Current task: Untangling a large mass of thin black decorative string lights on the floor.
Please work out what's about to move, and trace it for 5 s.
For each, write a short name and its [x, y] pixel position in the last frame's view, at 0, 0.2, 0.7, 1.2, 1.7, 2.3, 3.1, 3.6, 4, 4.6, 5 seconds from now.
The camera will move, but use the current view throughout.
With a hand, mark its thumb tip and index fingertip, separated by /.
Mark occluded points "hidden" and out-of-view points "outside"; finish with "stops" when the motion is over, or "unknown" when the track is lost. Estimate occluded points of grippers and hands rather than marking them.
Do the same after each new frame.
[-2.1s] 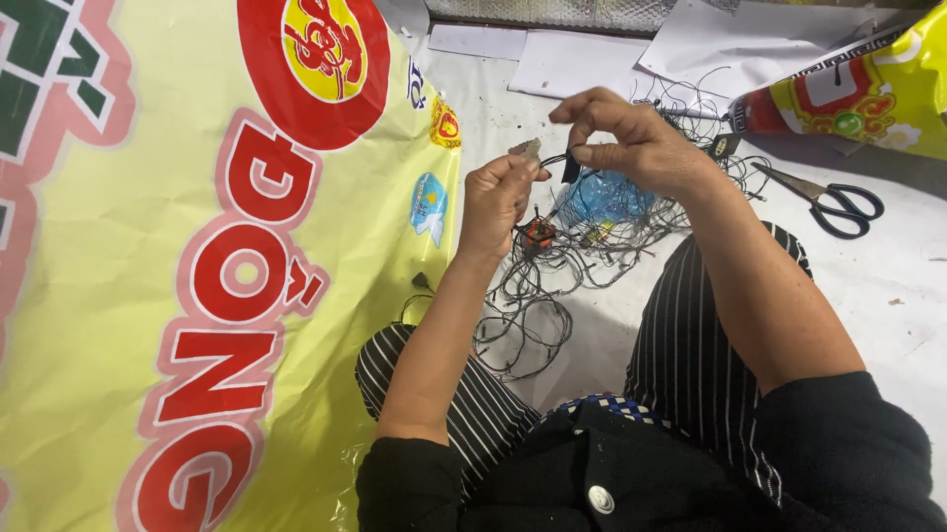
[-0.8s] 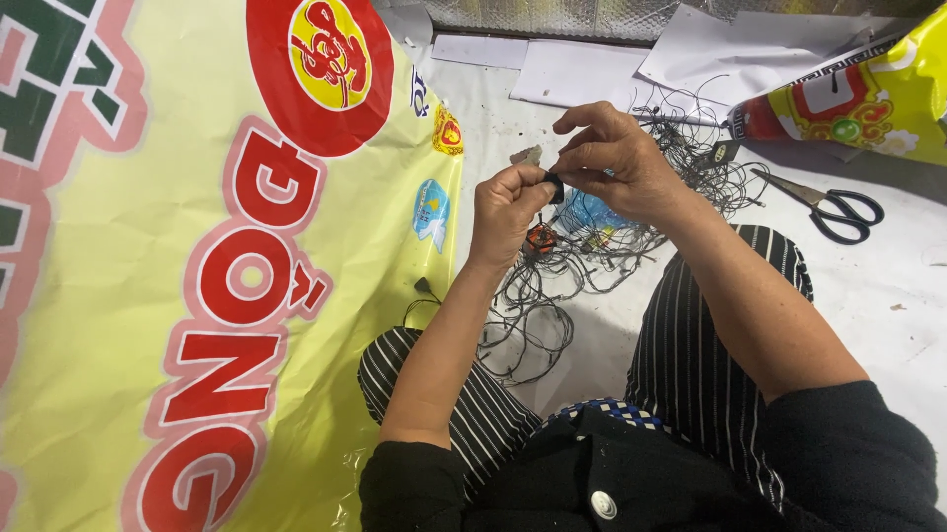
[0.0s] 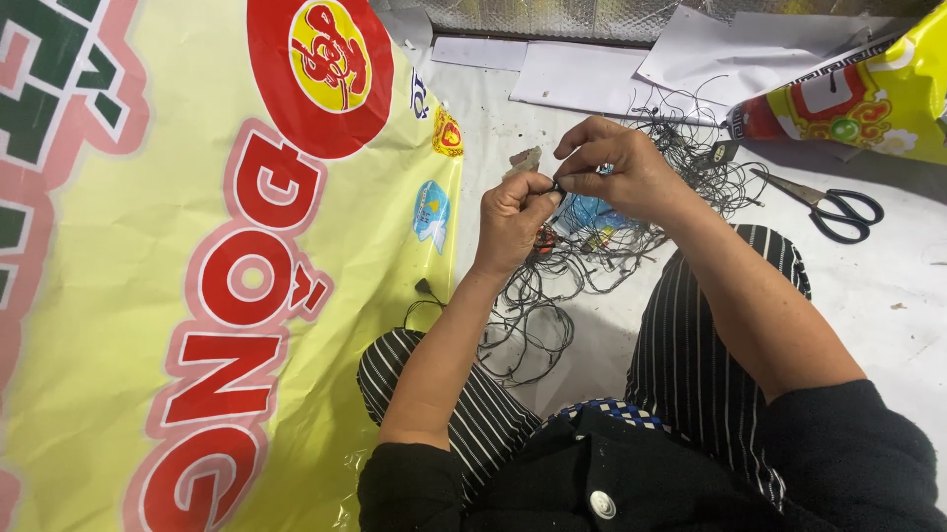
left hand: [556, 199]/[554, 191] [557, 200]/[554, 194] [555, 200]/[553, 195] [556, 206]/[556, 204] [562, 203]/[566, 185] [560, 201]/[565, 201] [551, 203]/[552, 205] [553, 204]/[554, 200] [557, 210]/[554, 210] [556, 194]/[551, 214] [551, 195]/[557, 208]
right hand: [564, 183]/[561, 177] [565, 181]/[561, 166] [564, 184]/[559, 182] [564, 196]/[560, 193] [573, 196]/[575, 192] [576, 194]/[576, 197] [567, 195]/[569, 195] [567, 190]/[570, 191] [578, 202]/[575, 199] [577, 193]/[578, 197] [571, 192]/[573, 199]

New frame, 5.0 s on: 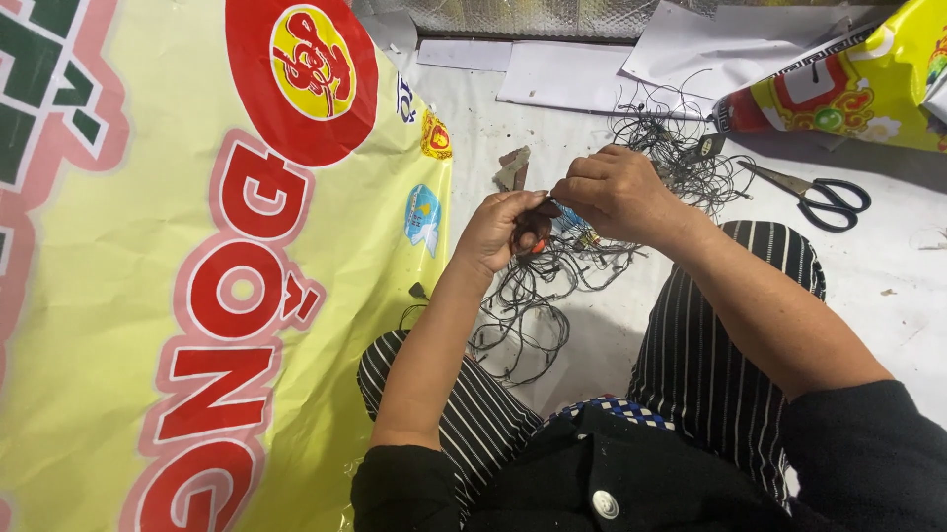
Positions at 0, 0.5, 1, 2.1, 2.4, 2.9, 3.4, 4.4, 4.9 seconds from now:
left hand: [538, 195]/[545, 208] [541, 194]/[539, 195] [548, 192]/[547, 195] [549, 198]/[554, 200] [561, 210]/[557, 197] [551, 202]/[552, 198] stops
right hand: [558, 192]/[560, 199] [558, 194]/[562, 197] [563, 195]/[572, 200] [570, 198]/[560, 195] [570, 192]/[564, 186] [569, 197]/[564, 191] [571, 196]/[563, 196] [575, 205]/[568, 192] [567, 199]/[570, 201]

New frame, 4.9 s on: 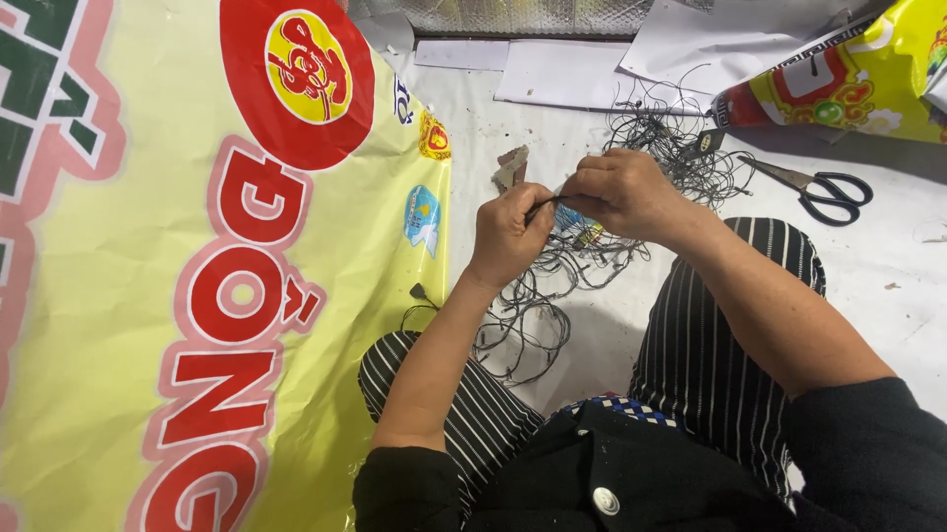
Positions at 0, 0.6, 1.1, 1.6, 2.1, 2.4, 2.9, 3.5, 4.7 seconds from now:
left hand: [551, 204]/[556, 204] [549, 202]/[553, 202] [563, 206]/[549, 195] [550, 201]/[553, 211] [546, 211]/[546, 214] [542, 210]/[543, 210] [557, 211]/[560, 213] [551, 209]/[557, 216] [521, 192]/[532, 187]
right hand: [566, 197]/[568, 200] [562, 189]/[568, 211] [565, 188]/[563, 195] [564, 188]/[561, 188] [568, 203]/[560, 209] [572, 203]/[571, 213] [586, 185]/[576, 190] [571, 201]/[570, 202] [584, 123]/[585, 130]

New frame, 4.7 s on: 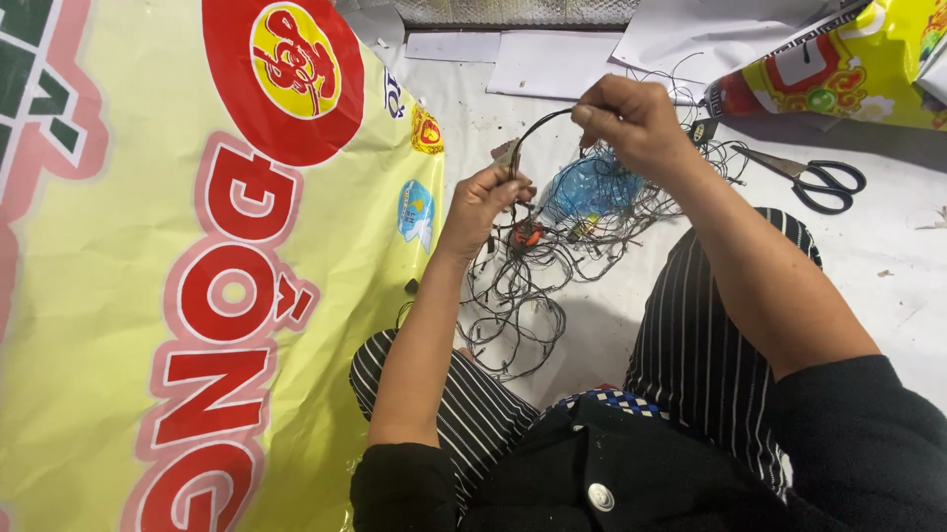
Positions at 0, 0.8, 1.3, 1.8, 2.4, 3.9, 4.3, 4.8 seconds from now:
tangled black string lights: [574, 236] [566, 240] [563, 240] [562, 239] [560, 251] [564, 242] stops
left hand: [515, 184]/[526, 179] [365, 186]/[374, 187] [381, 201]/[393, 206] [373, 207]/[379, 209] [499, 209]/[507, 203] [491, 204]/[503, 210] [490, 195]/[490, 196] [418, 193]/[419, 188]
right hand: [577, 113]/[578, 119] [579, 114]/[548, 121] [545, 200]/[520, 164] [534, 176]/[525, 172] [512, 219]/[513, 217] [534, 200]/[529, 199] [530, 195]/[526, 195] [564, 158]/[563, 157]

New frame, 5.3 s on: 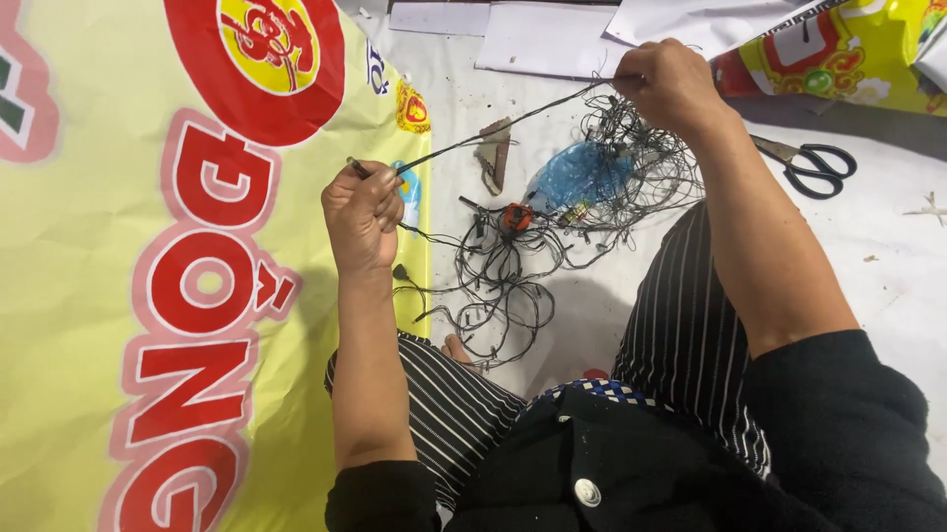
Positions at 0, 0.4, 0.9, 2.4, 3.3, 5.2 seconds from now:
tangled black string lights: [562, 219] [572, 219] [573, 220] [555, 230] [558, 233] [560, 178]
left hand: [384, 178]/[383, 175] [388, 183]/[387, 179] [412, 179]/[408, 178] [464, 172]/[468, 174] [510, 208]/[513, 206] [282, 199]/[295, 199]
right hand: [624, 81]/[620, 80] outside [672, 49]/[670, 51] [557, 122]/[560, 129] [541, 159]/[545, 166] unknown

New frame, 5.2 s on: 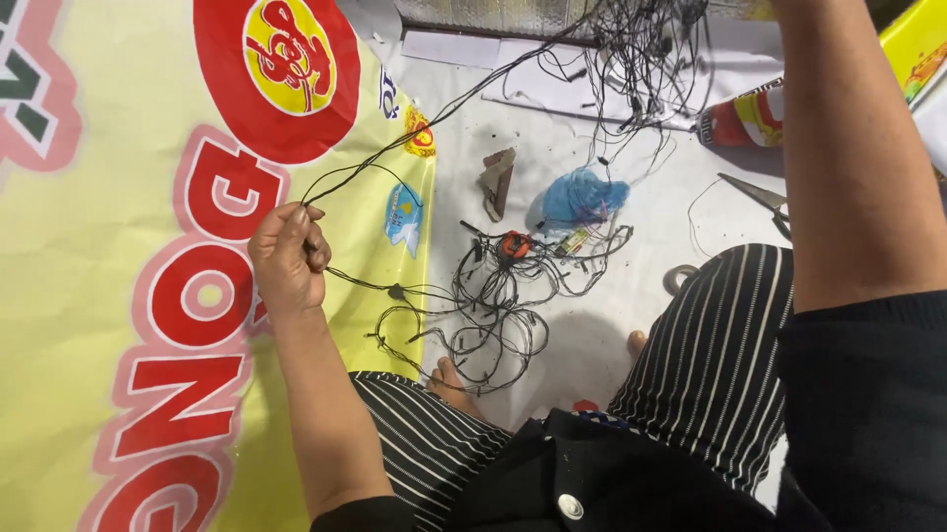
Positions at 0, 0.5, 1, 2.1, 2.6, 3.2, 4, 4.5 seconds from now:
tangled black string lights: [559, 199] [554, 218] [546, 220] [518, 254] [516, 253] [516, 253] [510, 257] [517, 252]
left hand: [297, 211]/[309, 211] [280, 221]/[293, 220] [282, 222]/[294, 220] [400, 215]/[414, 215] [405, 213]/[418, 210] [417, 216]/[432, 227] [384, 208]/[395, 211] [365, 177]/[378, 181]

